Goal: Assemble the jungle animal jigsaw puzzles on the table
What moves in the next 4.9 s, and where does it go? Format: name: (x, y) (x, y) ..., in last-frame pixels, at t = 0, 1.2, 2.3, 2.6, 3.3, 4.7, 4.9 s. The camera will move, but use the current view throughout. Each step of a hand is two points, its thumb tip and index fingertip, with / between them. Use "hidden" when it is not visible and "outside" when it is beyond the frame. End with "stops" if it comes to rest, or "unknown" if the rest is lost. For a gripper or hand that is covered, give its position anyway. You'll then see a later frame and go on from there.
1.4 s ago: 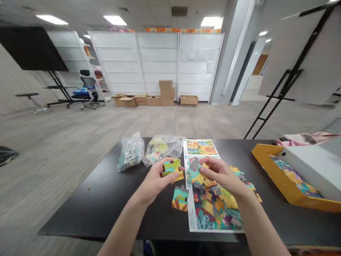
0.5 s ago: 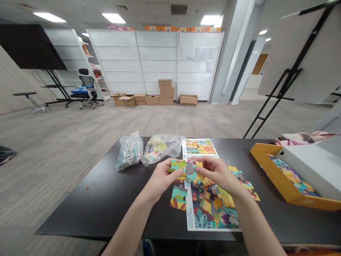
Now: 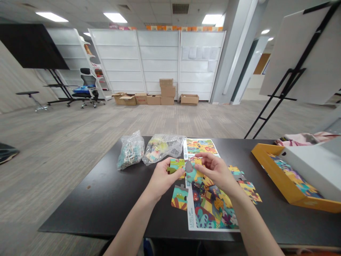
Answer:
green, teal and yellow puzzle piece: (177, 168) (179, 168) (174, 164) (178, 168) (167, 183) stops
grey, teal and yellow puzzle piece: (193, 169) (195, 170) (196, 164) (215, 156) hidden (238, 174) (238, 174)
left hand: (186, 169)/(183, 165) (188, 170)/(184, 166) (184, 166)/(172, 156) (180, 171)/(177, 161) (169, 167)/(170, 159) (166, 174)/(168, 155) (165, 173)/(167, 154)
right hand: (195, 165)/(194, 158) (194, 166)/(189, 157) (198, 162)/(200, 156) (220, 156)/(219, 149) (225, 155)/(226, 150) (154, 143)/(158, 143) (160, 140)/(165, 141)

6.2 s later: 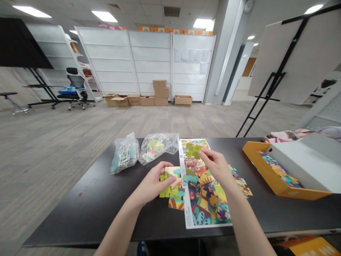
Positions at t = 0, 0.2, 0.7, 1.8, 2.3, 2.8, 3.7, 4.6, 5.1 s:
orange and yellow puzzle piece: (193, 151) (193, 153) (194, 163) hidden hidden (195, 171) stops
cream and teal puzzle piece: (174, 175) (174, 173) (176, 173) (195, 174) (193, 166) (208, 165) hidden (217, 172) (217, 172)
green puzzle piece: hidden (168, 189) (169, 190) (179, 193) (189, 180) (189, 179) (189, 169) (183, 175) (203, 151)
dark leafy patterned puzzle piece: hidden hidden hidden (173, 198) (175, 190) (168, 187) (169, 186) (176, 182) (170, 160)
left hand: (177, 177)/(175, 168) (178, 176)/(175, 170) (179, 174)/(175, 165) (188, 179)/(186, 173) (184, 173)/(182, 171) (173, 171)/(168, 179) (172, 167)/(167, 179) (182, 168)/(184, 171) (167, 164)/(171, 160)
right hand: (198, 153)/(197, 157) (199, 158)/(195, 158) (197, 161)/(193, 153) (198, 167)/(199, 168) (196, 161)/(198, 162) (207, 160)/(206, 160) (195, 170)/(195, 171) (184, 177)/(186, 175) (208, 155)/(202, 153)

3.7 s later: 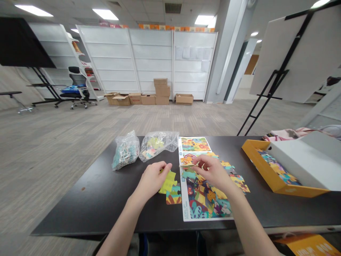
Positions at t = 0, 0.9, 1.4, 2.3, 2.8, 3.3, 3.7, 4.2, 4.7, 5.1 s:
green puzzle piece: (188, 166) (182, 172) (201, 149) (198, 157) (198, 157) (198, 157) (198, 157) (198, 157) hidden hidden
dark leafy patterned puzzle piece: (168, 182) (175, 178) (169, 157) (171, 162) stops
multicoloured puzzle piece: hidden hidden hidden hidden hidden hidden hidden (197, 144) (200, 164) hidden
left hand: (172, 164)/(166, 176) (180, 165)/(183, 168) (166, 161)/(170, 157) (174, 160)/(174, 149) (170, 162)/(169, 147) (166, 167)/(169, 152) (165, 168)/(167, 154) (165, 162)/(165, 149) (164, 165)/(163, 153) (167, 167)/(167, 153)
right hand: (193, 167)/(194, 168) (182, 173)/(185, 172) (206, 152)/(201, 151) (203, 160)/(194, 155) (169, 149)/(162, 150) (152, 143)/(153, 138) (156, 146)/(159, 142) (200, 145)/(196, 146) (206, 164)/(200, 164) (174, 149)/(166, 149)

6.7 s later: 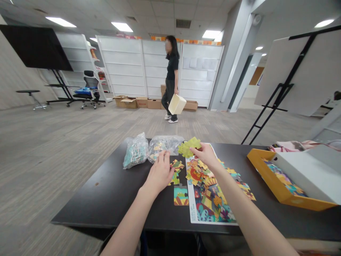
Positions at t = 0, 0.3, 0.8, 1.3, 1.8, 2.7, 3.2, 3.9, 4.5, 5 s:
orange and brown puzzle piece: (191, 146) (207, 157) (197, 165) (199, 161) (196, 170) (197, 183) (187, 181) (189, 184) stops
cream and blue puzzle piece: (188, 149) (202, 160) (191, 171) (189, 174) (173, 172) (169, 176) (171, 174) (185, 170) (200, 172) (201, 176)
teal and green puzzle piece: (185, 150) (198, 162) (187, 175) (183, 183) (168, 177) (161, 182) (163, 180) (179, 178) (175, 167) (175, 175)
left hand: (171, 167)/(171, 153) (172, 164)/(171, 158) (194, 171)/(191, 162) (193, 171)/(186, 173) (179, 161)/(176, 165) (172, 164)/(166, 171) (173, 162)/(166, 170) (188, 169)/(186, 169) (178, 168)/(177, 167) (173, 179)/(178, 177)
right hand: (190, 149)/(191, 151) (206, 159)/(206, 159) (195, 167)/(195, 167) (198, 162)/(199, 166) (205, 172)/(191, 170) (206, 181)/(195, 184) (200, 183)/(185, 183) (187, 171)/(188, 166) (209, 174)/(202, 176) (208, 179)/(206, 180)

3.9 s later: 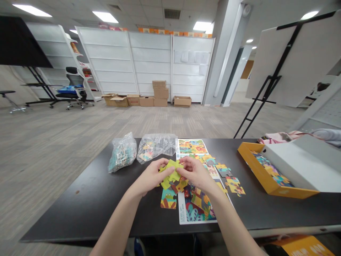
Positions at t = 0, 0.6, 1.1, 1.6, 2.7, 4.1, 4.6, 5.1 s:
cream and blue puzzle piece: (174, 170) (190, 170) (192, 174) stops
teal and green puzzle piece: (167, 178) (164, 167) (164, 176) (161, 183) hidden hidden (162, 190) (162, 190)
yellow puzzle piece with plant print: hidden hidden hidden hidden hidden hidden (186, 146) (188, 163)
blue, cream and green striped puzzle piece: hidden hidden hidden hidden hidden hidden (186, 154) (189, 175)
left hand: (176, 169)/(174, 169) (167, 168)/(166, 167) (161, 180)/(166, 177) (159, 195)/(158, 197) (168, 175)/(168, 156) (167, 174)/(167, 155) (164, 169)/(163, 152) (180, 175)/(176, 162)
right hand: (175, 170)/(177, 165) (199, 172)/(192, 174) (199, 176)/(196, 178) (198, 171)/(195, 173) (155, 149)/(156, 146) (152, 144)/(153, 145) (186, 146)/(190, 150) (190, 162)/(197, 169)

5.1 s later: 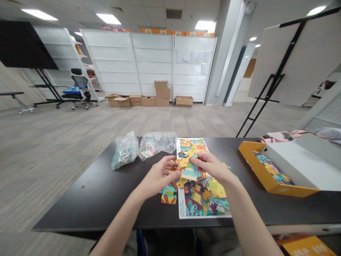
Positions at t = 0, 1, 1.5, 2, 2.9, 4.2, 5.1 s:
yellow puzzle piece with plant print: (188, 160) (201, 163) (209, 170) (208, 177) hidden hidden hidden
blue, cream and green striped puzzle piece: (189, 172) (176, 167) (179, 177) (181, 185) stops
left hand: (180, 172)/(177, 159) (177, 161)/(177, 160) (181, 173)/(179, 170) (179, 170)/(180, 168) (170, 164)/(169, 150) (167, 166)/(166, 150) (166, 165)/(166, 149)
right hand: (190, 159)/(196, 166) (200, 154)/(198, 152) (203, 173)/(206, 175) (207, 175)/(209, 178) (164, 143)/(160, 144) (170, 136)/(173, 138) (158, 145)/(155, 147)

